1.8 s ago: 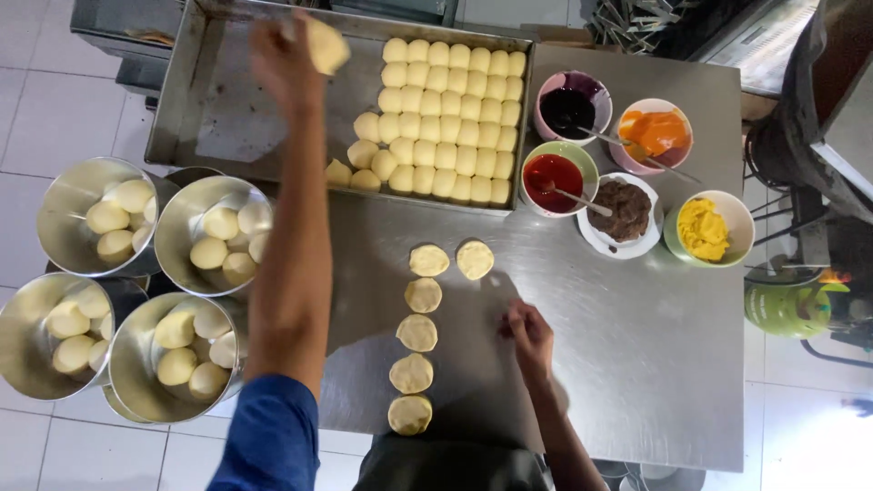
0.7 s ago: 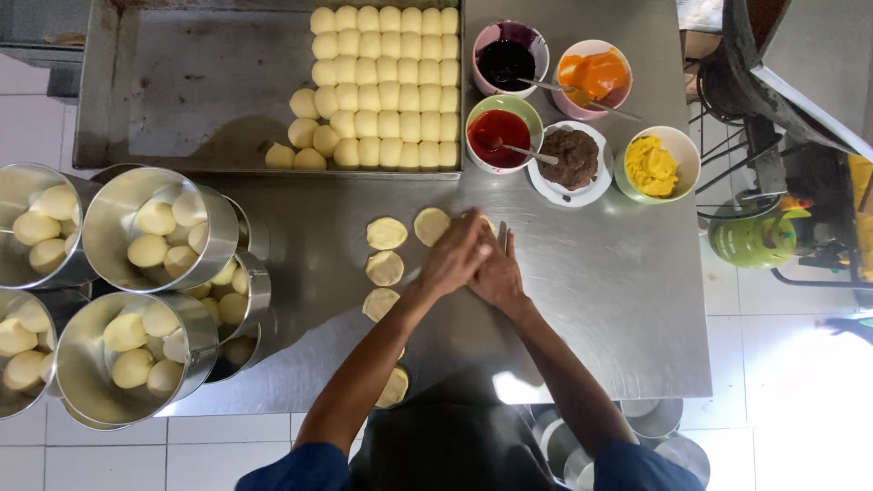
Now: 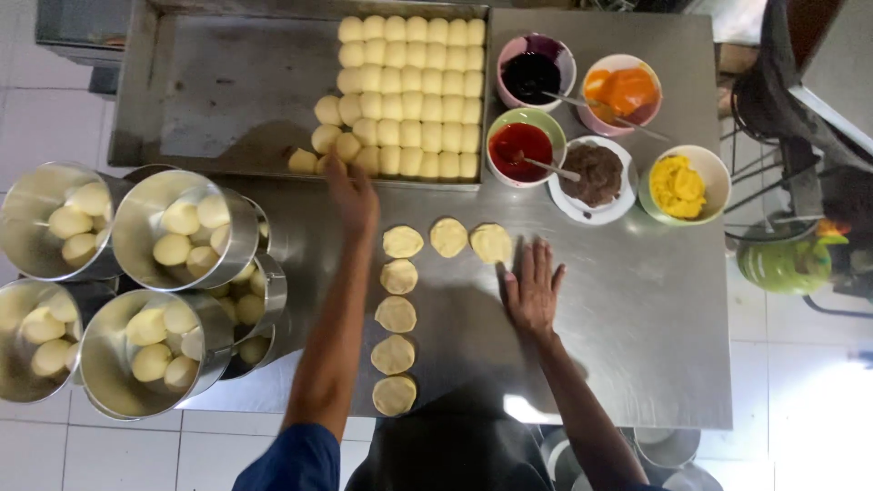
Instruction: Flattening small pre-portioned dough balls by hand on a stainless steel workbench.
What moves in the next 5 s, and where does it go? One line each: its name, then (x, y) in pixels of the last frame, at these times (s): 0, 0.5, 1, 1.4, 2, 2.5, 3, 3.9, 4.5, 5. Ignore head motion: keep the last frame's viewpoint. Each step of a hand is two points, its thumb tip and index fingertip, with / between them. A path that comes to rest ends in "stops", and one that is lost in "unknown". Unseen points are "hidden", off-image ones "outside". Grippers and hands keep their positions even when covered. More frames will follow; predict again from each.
pale dough piece: (301, 161) (302, 155) (243, 88) (401, 184) (514, 296) (542, 257) (551, 248) (546, 239) stops
pale dough piece: (330, 167) (330, 167) (330, 167) (330, 167) (330, 167) (330, 167) (330, 167) (340, 158) (402, 195) (459, 230)
left hand: (359, 166)/(338, 147) (300, 151)/(288, 154) (200, 60)/(212, 64) (373, 142)/(390, 149) (509, 275)/(504, 282) (518, 238)/(525, 227) (559, 264)/(557, 228) (336, 158)/(317, 147) (257, 108)/(246, 109) (457, 219)/(455, 213)
right hand: (502, 275)/(524, 246) (502, 280)/(524, 248) (499, 281)/(526, 247) (487, 267)/(491, 245) (510, 301)/(531, 279) (540, 276)/(543, 260) (513, 298)/(533, 262) (511, 300)/(534, 266) (508, 299)/(535, 262) (480, 286)/(496, 253)

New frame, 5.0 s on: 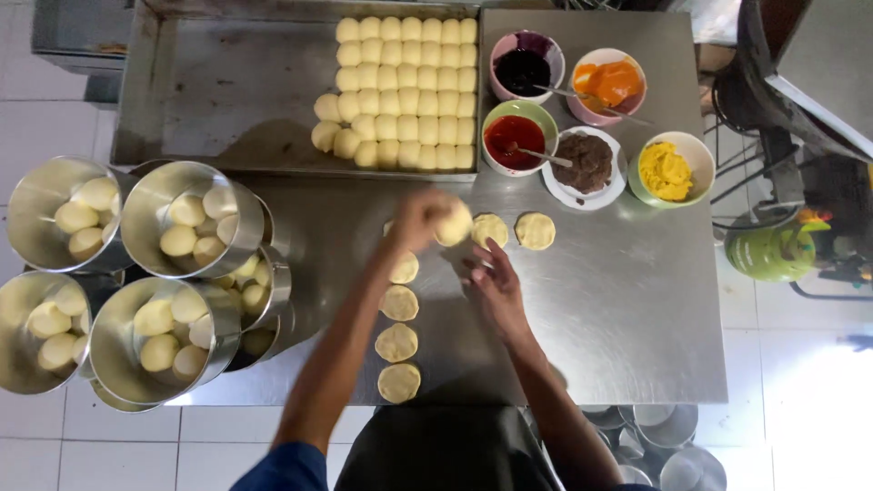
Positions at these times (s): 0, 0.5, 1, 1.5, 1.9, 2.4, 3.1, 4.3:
pale dough piece: (452, 222) (453, 303) (454, 266) stops
pale dough piece: (326, 135) (326, 135) (326, 135) (326, 135) (335, 140) (331, 138) (259, 56) (457, 308)
left hand: (449, 211)/(448, 206) (456, 284)/(455, 283) (466, 294)/(458, 257) (420, 226)/(403, 198) (329, 133)/(325, 139) (334, 127)/(315, 125) (250, 41)/(235, 46) (477, 351)/(469, 307)
right hand: (474, 275)/(488, 244) (448, 306)/(455, 304) (448, 318)/(446, 278) (451, 323)/(463, 273) (468, 318)/(489, 278) (466, 314)/(488, 272) (467, 311)/(490, 271) (457, 356)/(454, 316)

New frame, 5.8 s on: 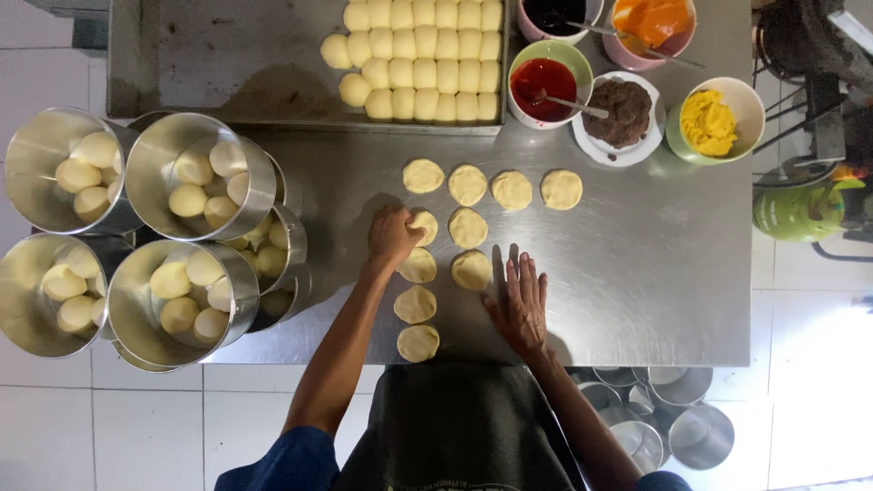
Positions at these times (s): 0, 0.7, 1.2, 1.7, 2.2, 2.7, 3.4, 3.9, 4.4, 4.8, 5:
flattened dough disc: (417, 266) (420, 265) (421, 250) stops
flattened dough disc: (416, 304) (416, 304) (416, 304) (423, 286) (416, 286) (416, 286) (422, 279) (413, 283) stops
flattened dough disc: (417, 342) (417, 342) (417, 342) (417, 342) (412, 343) (417, 333) (411, 326) stops
pale dough piece: (353, 90) (353, 90) (353, 90) (353, 90) (353, 90) (353, 90) (353, 90) (359, 88) (345, 82) (294, 27) (310, 9)
left hand: (427, 230)/(409, 225) (419, 266)/(407, 256) (425, 254)/(412, 245) (428, 293)/(417, 278) (407, 345)/(400, 329) (410, 333)/(404, 316) (437, 264)/(432, 246) (357, 88)/(336, 77) (347, 77)/(332, 73) (285, 22)/(264, 11) outside/(290, 14)
right hand: (483, 302)/(509, 261) (486, 297)/(509, 260) (490, 296)/(510, 261) (467, 322)/(463, 308) (424, 346)/(419, 323) (429, 331)/(425, 312) (450, 303)/(454, 260) (457, 268)/(467, 229) (477, 275)/(492, 233) (476, 272)/(494, 229) (485, 257)/(500, 223)

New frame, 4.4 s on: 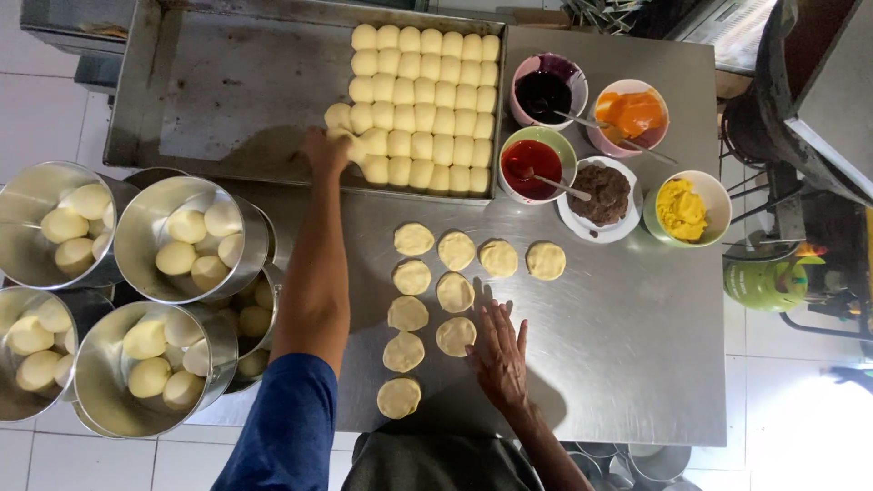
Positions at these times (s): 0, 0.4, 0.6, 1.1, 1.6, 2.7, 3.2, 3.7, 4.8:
pale dough piece: (344, 142) (298, 96) (316, 90) (451, 345) (467, 391) (452, 382) (462, 387) stops
pale dough piece: (338, 116) (338, 116) (338, 116) (338, 116) (338, 116) (338, 116) (338, 116) (335, 120) (385, 163)
left hand: (347, 138)/(331, 132) (289, 89)/(270, 80) (305, 74)/(296, 92) (453, 343)/(446, 325) (448, 345)/(444, 332) (470, 425)/(466, 378) (388, 242)/(368, 216) (337, 120)/(328, 126) (373, 146)/(359, 140)
right hand: (466, 348)/(483, 309) (466, 347)/(486, 305) (475, 333)/(492, 300) (449, 355)/(453, 341) (472, 384)/(476, 388) (447, 424)/(447, 390) (471, 412)/(476, 382) (511, 404)/(515, 385) (491, 363)/(495, 345)

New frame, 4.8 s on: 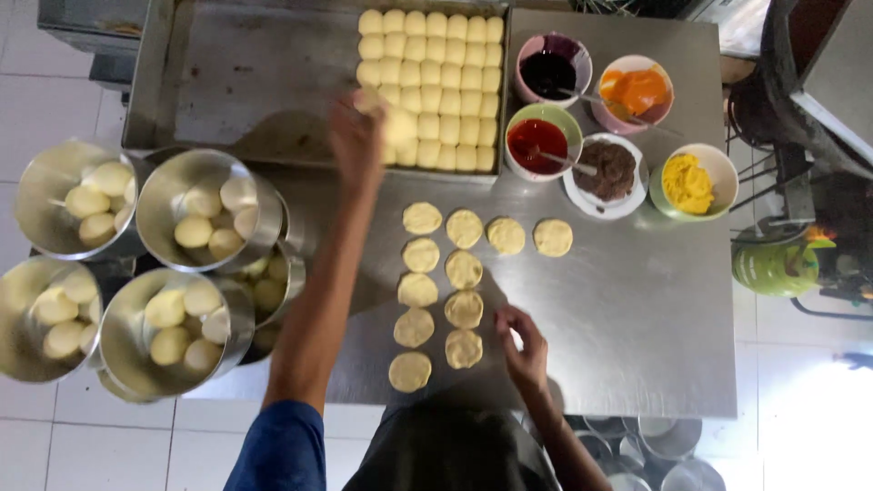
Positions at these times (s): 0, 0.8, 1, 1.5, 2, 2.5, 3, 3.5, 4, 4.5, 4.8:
pale dough piece: (393, 125) (477, 401) (470, 383) (470, 387) (474, 393) stops
pale dough piece: (381, 150) (381, 150) (381, 150) (381, 150) (381, 150) (381, 151) (357, 135) (333, 68) (500, 303) (513, 313) (524, 320)
left hand: (381, 111)/(368, 106) (449, 372)/(459, 349) (473, 439)/(483, 389) (471, 428)/(478, 377) (386, 167)/(371, 153) (386, 141)/(369, 143) (347, 122)/(324, 111) (327, 40)/(307, 51) (510, 289)/(499, 247) (504, 265)/(501, 245) (508, 241)/(505, 222)
right hand: (498, 326)/(501, 310) (483, 408)/(481, 399) (467, 429)/(468, 392) (480, 428)/(474, 385) (497, 391)/(503, 353) (509, 388)/(520, 351) (510, 388)/(520, 349) (513, 364)/(526, 334) (501, 312)/(505, 288) (519, 317)/(518, 316) (527, 323)/(526, 324)

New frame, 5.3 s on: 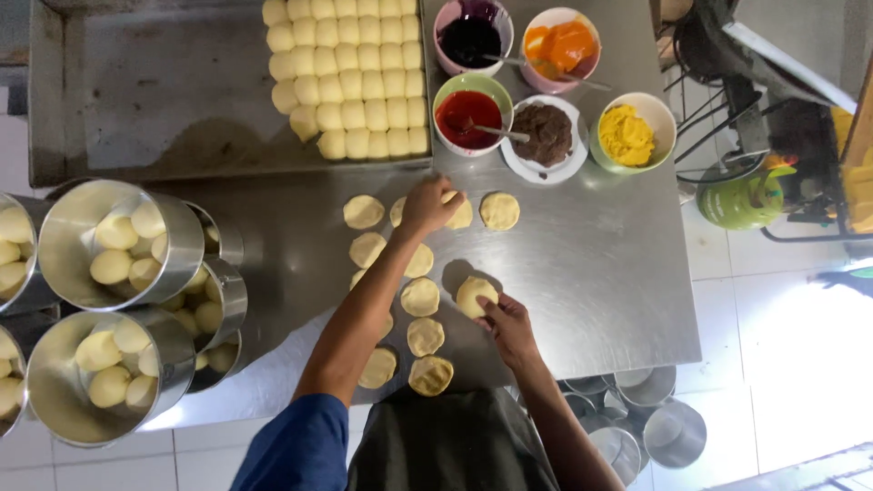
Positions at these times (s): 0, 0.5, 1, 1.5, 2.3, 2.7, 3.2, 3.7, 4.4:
pale dough piece: (476, 297) (457, 253) (464, 257) (459, 245) stops
pale dough piece: (304, 121) (304, 121) (304, 121) (303, 115) (267, 110) (277, 98) (469, 289) (511, 265) (524, 247)
left hand: (461, 198)/(450, 192) (487, 284)/(480, 245) (470, 251)/(472, 230) (295, 109)/(286, 124) (260, 106)/(244, 106) (274, 83)/(268, 89) (474, 267)/(456, 264) (487, 252)/(486, 227) (529, 258)/(524, 218)
right hand: (480, 296)/(481, 299) (447, 296)/(456, 265) (450, 321)/(456, 279) (480, 319)/(481, 279) (473, 321)/(480, 282) (462, 294)/(470, 264) (460, 296)/(472, 270) (510, 280)/(514, 260) (493, 299)/(510, 263)

